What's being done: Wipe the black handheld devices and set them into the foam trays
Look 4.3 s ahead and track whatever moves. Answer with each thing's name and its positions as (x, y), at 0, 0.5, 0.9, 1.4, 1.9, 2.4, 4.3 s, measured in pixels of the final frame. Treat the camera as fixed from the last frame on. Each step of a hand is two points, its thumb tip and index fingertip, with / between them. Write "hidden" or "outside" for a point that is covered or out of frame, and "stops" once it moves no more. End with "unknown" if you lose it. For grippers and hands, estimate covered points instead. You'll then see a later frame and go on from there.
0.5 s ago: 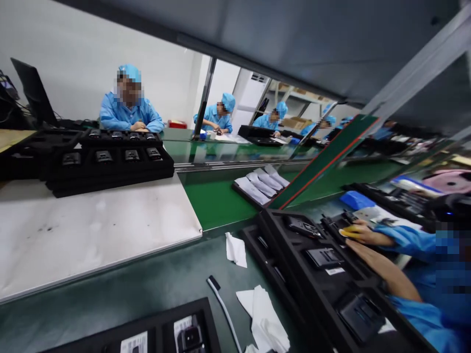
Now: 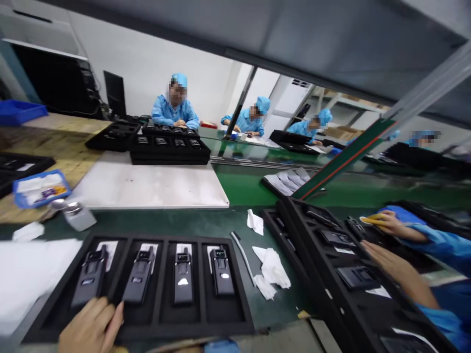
black four-slot foam tray: (176, 273) (169, 295) stops
black handheld radio: (91, 277) (91, 277) (95, 283) (94, 281) (139, 280) (146, 279) (133, 282)
black handheld radio: (139, 276) (139, 276) (145, 277) (144, 276) (153, 277) (157, 277) (149, 278)
white wiping cloth: (274, 272) (274, 272) (274, 272) (274, 272) (274, 272) (274, 272) (230, 267)

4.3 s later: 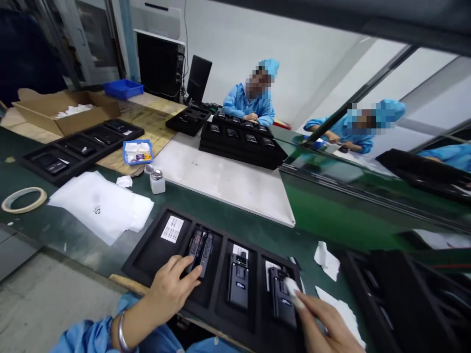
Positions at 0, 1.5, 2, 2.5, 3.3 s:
black handheld radio: (193, 250) (195, 242) (195, 245) (195, 249) (198, 267)
black handheld radio: (205, 254) (204, 248) (205, 250) (205, 252) (210, 268)
white wiping cloth: (293, 290) (340, 312) (348, 331) stops
left hand: (193, 276)/(201, 267) (193, 273)/(201, 264) (194, 274)/(201, 266) (191, 260)/(194, 240) (189, 285)/(183, 246)
right hand: (297, 307)/(293, 298) (367, 317)/(358, 312) (298, 288)/(290, 275) (205, 250)/(207, 237) (203, 287)/(217, 263)

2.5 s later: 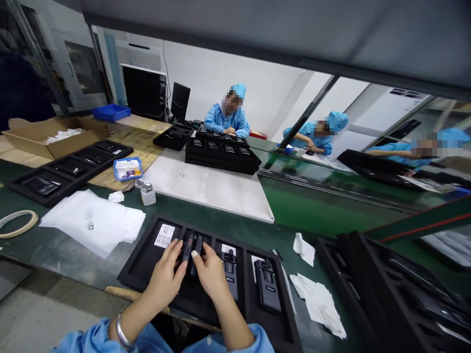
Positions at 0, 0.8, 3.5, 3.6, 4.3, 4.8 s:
black handheld radio: (186, 251) (190, 266) (181, 280) (180, 281) (182, 247) (182, 230)
black handheld radio: (197, 254) (201, 266) (199, 287) (200, 288) (203, 253) (214, 257)
left hand: (184, 261)/(185, 243) (182, 282)/(175, 248) (180, 255)/(186, 263) (180, 256)/(186, 264) (174, 242)/(179, 237) (177, 222)/(181, 222)
right hand: (195, 251)/(198, 240) (195, 283)/(206, 260) (210, 280)/(206, 262) (210, 281)/(206, 263) (201, 252)/(201, 244) unknown

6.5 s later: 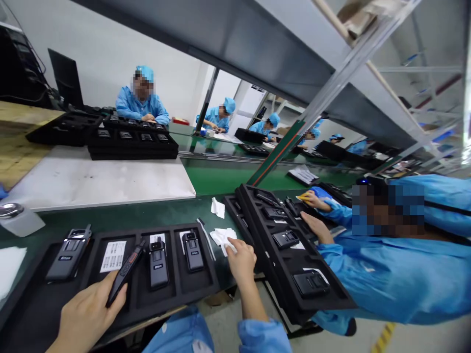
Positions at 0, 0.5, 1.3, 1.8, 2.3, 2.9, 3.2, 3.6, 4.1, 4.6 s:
black handheld radio: (127, 273) (121, 281) (127, 277) (125, 279) (94, 270) (115, 256) stops
black handheld radio: (192, 251) (192, 251) (192, 251) (192, 251) (192, 251) (192, 251) (192, 251) (187, 247) (170, 259) (165, 263)
white wiping cloth: (227, 240) (215, 236) (109, 303) (117, 287) (165, 293) (229, 254) stops
left hand: (121, 286)/(116, 276) (119, 300)/(114, 290) (117, 309)/(112, 301) (117, 307)/(111, 306) (94, 282)/(90, 279) (118, 278)/(119, 256) (162, 271)/(159, 245) (162, 269)/(153, 236) (148, 270)/(144, 245) (150, 273)/(149, 247)
right hand: (226, 245)/(228, 240) (214, 236)/(214, 236) (121, 305)/(105, 307) (122, 300)/(102, 307) (169, 295)/(163, 295) (226, 270)/(223, 264) (228, 263)/(226, 255) (187, 257)/(188, 236) (171, 262)/(174, 242) (169, 257)/(166, 247)

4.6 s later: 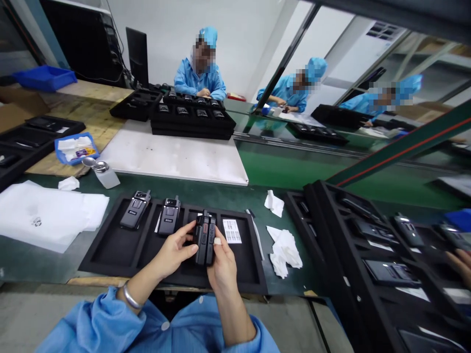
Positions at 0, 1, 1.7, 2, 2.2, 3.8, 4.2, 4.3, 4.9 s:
black handheld radio: (202, 238) (199, 254) (200, 261) (200, 255) (190, 239) (187, 224) (193, 218) (190, 215) (203, 218)
black handheld radio: (210, 240) (210, 257) (211, 264) (215, 259) (221, 246) hidden (225, 226) (241, 226) (230, 218)
left hand: (198, 246)/(197, 221) (198, 270)/(201, 237) (198, 272)/(203, 240) (197, 269)/(202, 235) (190, 240)/(190, 224) (180, 219)/(187, 214) (190, 210)/(192, 211) (191, 207)/(189, 205) (206, 225)/(205, 203)
right hand: (217, 237)/(213, 226) (215, 268)/(219, 242) (212, 277)/(214, 245) (202, 271)/(214, 241) (224, 249)/(226, 235) unknown

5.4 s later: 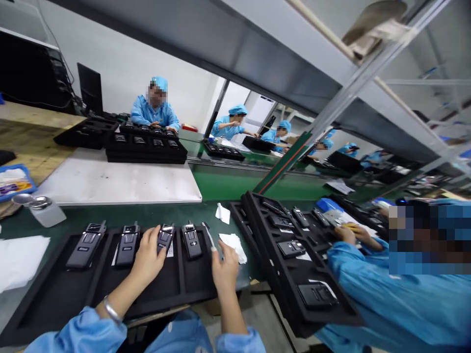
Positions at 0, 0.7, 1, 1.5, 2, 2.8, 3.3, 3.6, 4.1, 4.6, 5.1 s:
white wiping cloth: (236, 250) (231, 258) (233, 256) (233, 254) (150, 281) (137, 315) (143, 291) (132, 289) (118, 274) (96, 269) (54, 212)
left hand: (161, 244)/(160, 226) (161, 260)/(162, 244) (156, 263)/(160, 256) (155, 262)/(161, 260) (155, 280)/(162, 278) (141, 304)/(140, 300) (127, 285)/(128, 283) (137, 288)/(145, 277) (120, 264)/(132, 259) (96, 268)/(114, 255) (61, 309)/(73, 291)
right hand: (216, 248)/(218, 242) (240, 256)/(238, 253) (244, 252)/(241, 250) (229, 262)/(228, 263) (156, 294)/(151, 283) (148, 301)/(145, 300) (163, 280)/(160, 277) (140, 287)/(137, 285) (124, 271)/(126, 269) (112, 276)/(102, 274) (54, 208)/(57, 210)

